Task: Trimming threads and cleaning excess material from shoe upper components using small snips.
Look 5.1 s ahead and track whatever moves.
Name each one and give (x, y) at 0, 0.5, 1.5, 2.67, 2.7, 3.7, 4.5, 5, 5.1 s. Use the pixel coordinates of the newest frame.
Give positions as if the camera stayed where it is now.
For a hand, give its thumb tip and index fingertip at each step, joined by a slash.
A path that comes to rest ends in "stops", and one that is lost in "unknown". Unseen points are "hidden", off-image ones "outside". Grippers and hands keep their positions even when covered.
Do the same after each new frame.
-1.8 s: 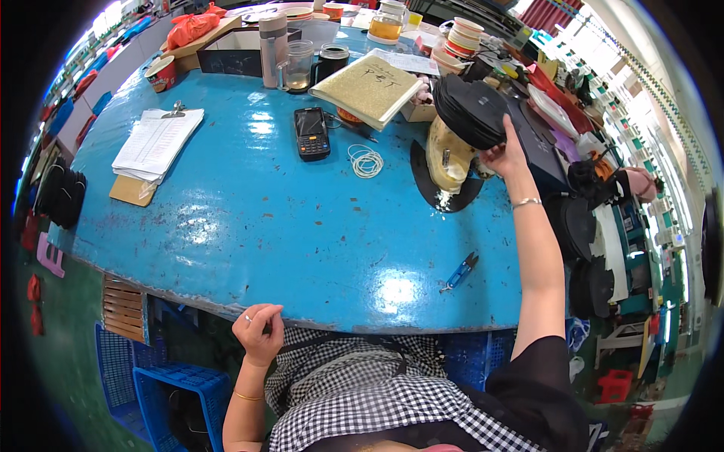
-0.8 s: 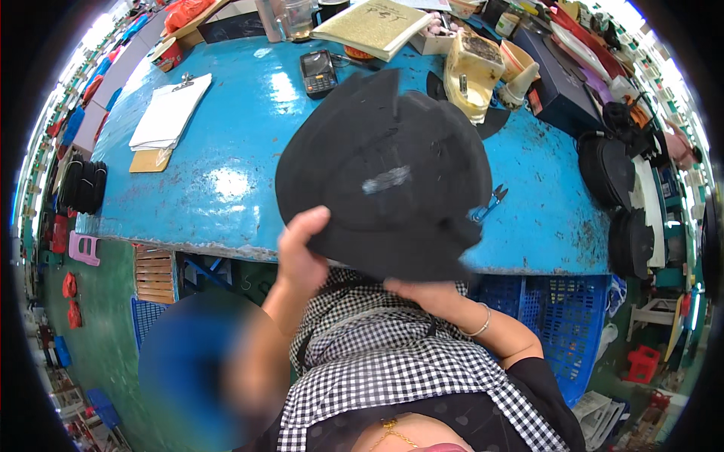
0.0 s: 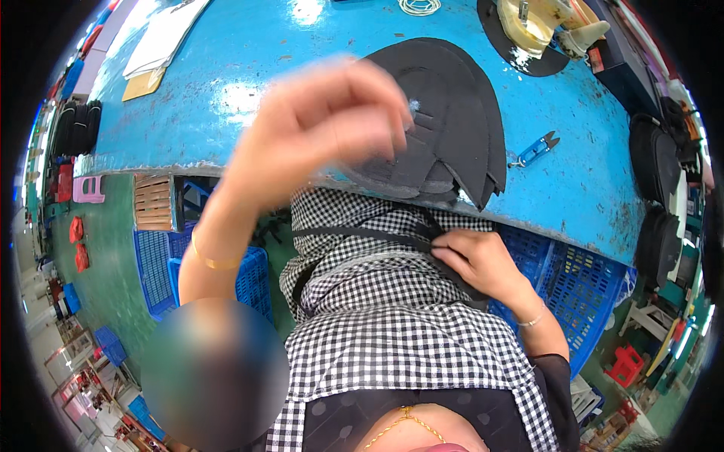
blue thread snips: (535, 149) (535, 149) (535, 149) (556, 156) (556, 155) (477, 166) (452, 162) (608, 137) (621, 137)
black webbing strip: (368, 235) (398, 218) hidden (312, 163) (314, 163) (329, 163) (331, 157) (288, 109) (322, 113)
black shoe upper: hidden hidden hidden (448, 150) (448, 150) (448, 150) (448, 150) (476, 91) (566, 109)
left hand: (377, 143)/(403, 102) (274, 215)/(261, 216) (318, 102)/(322, 115) (437, 153)/(433, 145) (441, 161)/(438, 154) (428, 138)/(419, 121) (432, 112)/(429, 103) (389, 4)/(386, 11) (442, 63)/(439, 69)
right hand: (438, 252)/(437, 243) (521, 229)/(512, 237) (455, 185)/(465, 114) (553, 157)/(557, 145) (553, 157)/(556, 147) (484, 178)/(487, 165) (467, 176)/(461, 147) (505, 122)/(500, 111) (618, 143)/(605, 120)

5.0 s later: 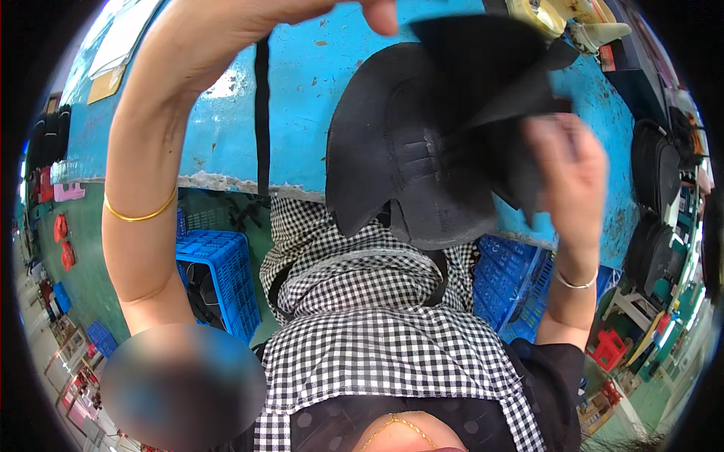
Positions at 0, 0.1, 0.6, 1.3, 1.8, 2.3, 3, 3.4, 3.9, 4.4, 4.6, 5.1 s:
blue thread snips: (626, 168) (637, 167) (607, 177) (491, 145) (482, 154) (497, 173) (513, 194) (491, 185) (498, 142) (520, 129) (483, 128) (485, 153)
black webbing strip: (262, 107) (306, 111) (294, 168) (312, 151) (317, 144) (281, 94) (301, 175) (330, 139) (341, 132) (333, 143) (369, 171) hidden
black shoe upper: (492, 96) (585, 126) (562, 124) (562, 124) (562, 124) hidden hidden hidden hidden hidden hidden hidden
black shoe upper: (407, 153) (407, 153) (407, 153) (407, 153) (407, 153) (524, 98) (568, 131) stops
left hand: outside (462, 65)/(455, 70) (438, 166)/(432, 151) (424, 122)/(416, 115) (429, 93)/(428, 91) outside (437, 146)/(432, 125) (441, 123)/(420, 112) (433, 120)/(422, 115) (466, 57)/(462, 65) (410, 163)/(418, 144) (400, 182)/(453, 192)
right hand: (518, 134)/(514, 118) (631, 171)/(622, 142) (592, 182)/(596, 168) (484, 161)/(491, 145) (481, 167)/(482, 142) (551, 143)/(549, 118) (503, 203)/(509, 190) (489, 200)/(492, 186) (494, 159)/(503, 142) (495, 150)/(506, 137) (460, 143)/(465, 128) (472, 170)/(472, 158)

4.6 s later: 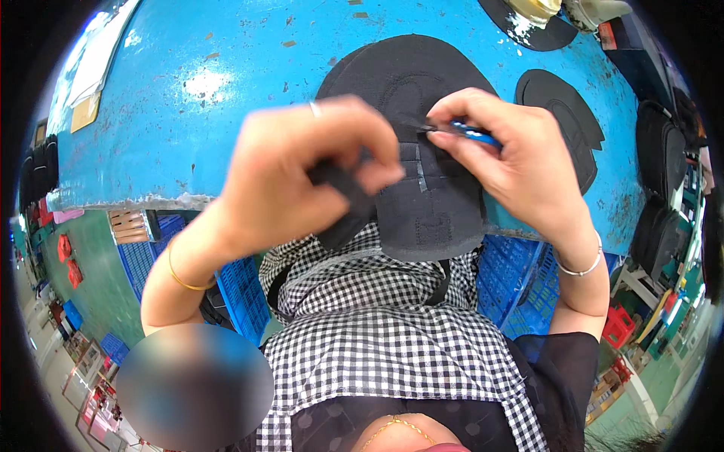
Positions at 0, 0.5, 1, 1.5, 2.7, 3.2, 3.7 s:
blue thread snips: (456, 131) (472, 158) (517, 134) (475, 165) (420, 168) (624, 205) (485, 190)
black webbing strip: (339, 186) hidden hidden hidden (192, 139) (251, 176) (270, 191)
black shoe upper: (419, 147) (419, 147) (419, 147) (419, 147) (416, 137) (575, 145) (575, 145)
left hand: (384, 169)/(388, 150) (381, 184)/(438, 190) (376, 190)/(421, 195) (378, 195)/(415, 194) (165, 26)/(187, 62) (405, 143)/(402, 130) (430, 161)/(419, 142)
right hand: (439, 138)/(443, 120) (455, 167)/(454, 153) (470, 153)/(477, 154) (442, 175)/(448, 167) (426, 161)/(429, 146) (630, 197)/(624, 184) (484, 191)/(491, 178)

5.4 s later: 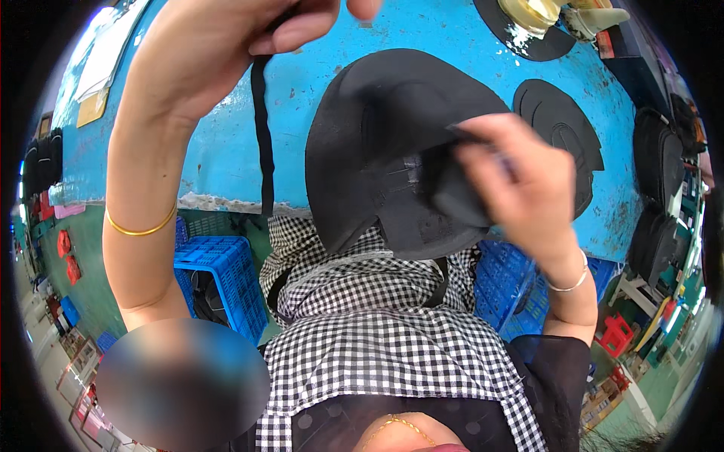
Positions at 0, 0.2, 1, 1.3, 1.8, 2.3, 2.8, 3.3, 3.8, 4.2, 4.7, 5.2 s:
blue thread snips: (486, 150) (482, 160) (461, 196) (458, 168) (447, 138) (385, 198) (620, 196) (477, 189) (463, 162) (464, 146) (398, 198) (633, 187)
black webbing strip: (262, 124) (284, 161) (288, 177) (290, 172) (297, 166) (271, 117) (291, 180) (288, 195) (300, 173) (302, 173) (288, 114) (287, 177)
black shoe upper: (413, 130) (602, 150) (565, 137) (565, 137) (565, 137) (565, 137) hidden hidden hidden hidden hidden hidden
black shoe upper: hidden (417, 164) (417, 164) (417, 164) (417, 164) (418, 142) (576, 167) (573, 143) (573, 143) (573, 143) (573, 143) hidden
black shoe upper: hidden hidden hidden hidden hidden hidden (424, 170) (424, 170) (424, 170) (424, 170) (427, 145) (585, 169)
left hand: outside (438, 103)/(433, 98) (405, 138)/(400, 111) (405, 124)/(402, 106) (404, 117)/(405, 108) outside (428, 161)/(423, 150) (420, 150)/(415, 127) (416, 135)/(415, 120) (411, 134)/(415, 120) outside (423, 163)/(418, 152)
right hand: (478, 157)/(481, 126) (627, 199)/(623, 170) (473, 197)/(480, 185) (470, 175)/(470, 160) (450, 148)/(466, 131) (425, 185)/(424, 150) (627, 201)/(619, 189) (491, 190)/(496, 186) (474, 172)/(479, 160) (460, 160)/(474, 137) (435, 199)/(430, 162) (633, 197)/(627, 180)

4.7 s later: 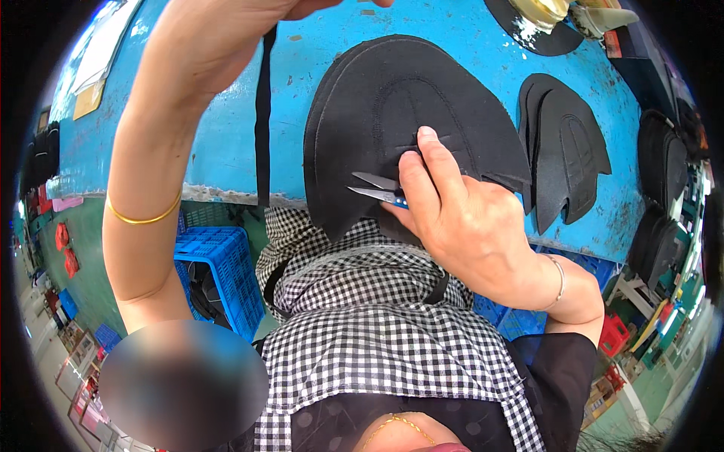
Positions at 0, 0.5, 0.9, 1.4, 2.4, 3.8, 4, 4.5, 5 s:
blue thread snips: (388, 192) (631, 173) (545, 167) (454, 159) (373, 176) (440, 141) (454, 120) (398, 178) (428, 173)
black webbing strip: (264, 113) (270, 177) (265, 196) (274, 174) (249, 121) (278, 181) (278, 178) (270, 144) (228, 125)
black shoe upper: (416, 136) (581, 155) (565, 125) (565, 125) (565, 125) hidden hidden hidden hidden
black shoe upper: hidden (414, 167) (414, 167) (414, 167) (405, 134) (559, 107) stops
left hand: outside (411, 156)/(406, 143) (408, 157)/(400, 139) (394, 116)/(386, 103) outside (384, 120)/(383, 106) (377, 114)/(378, 109) (383, 21)/(388, 27) outside
right hand: (427, 191)/(420, 153) (632, 184)/(624, 166) (536, 172)/(540, 157) (470, 167)/(469, 151) (419, 174)/(409, 141) (454, 147)/(455, 130) (463, 127)/(466, 105) (427, 178)/(415, 147) (442, 175)/(439, 156)

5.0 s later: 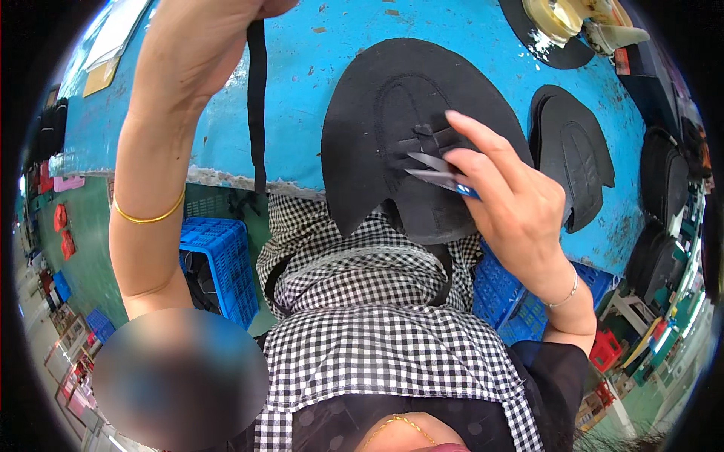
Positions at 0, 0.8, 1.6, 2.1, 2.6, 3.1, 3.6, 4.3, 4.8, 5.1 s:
blue thread snips: (447, 176) (442, 142) (470, 179) (448, 184) (500, 164) (544, 149) (642, 205) (484, 170) (477, 136) (427, 181)
black webbing strip: (256, 102) hidden hidden (194, 117) (280, 129) (363, 132) (297, 171) (308, 153) (309, 153) (301, 118)
black shoe upper: (421, 141) (421, 141) (421, 141) (422, 133) (608, 190) (584, 159) hidden hidden hidden hidden
black shoe upper: hidden hidden hidden hidden (433, 152) (509, 104) (573, 129) stops
left hand: outside (408, 229)/(410, 228) (399, 174)/(406, 170) (136, 16)/(163, 13) (474, 48)/(468, 42) (393, 160)/(392, 152) (448, 158)/(442, 141) (427, 126)/(425, 106) (425, 120)/(430, 106) (434, 28)/(438, 30)
right hand: (460, 179)/(460, 160) (452, 144)/(442, 122) (458, 162)/(444, 135) (447, 177)/(444, 146) (605, 223)/(607, 204) (509, 138)/(494, 130) (632, 202)/(628, 189) (492, 176)/(498, 166) (468, 150)/(483, 126) (457, 190)/(456, 156)

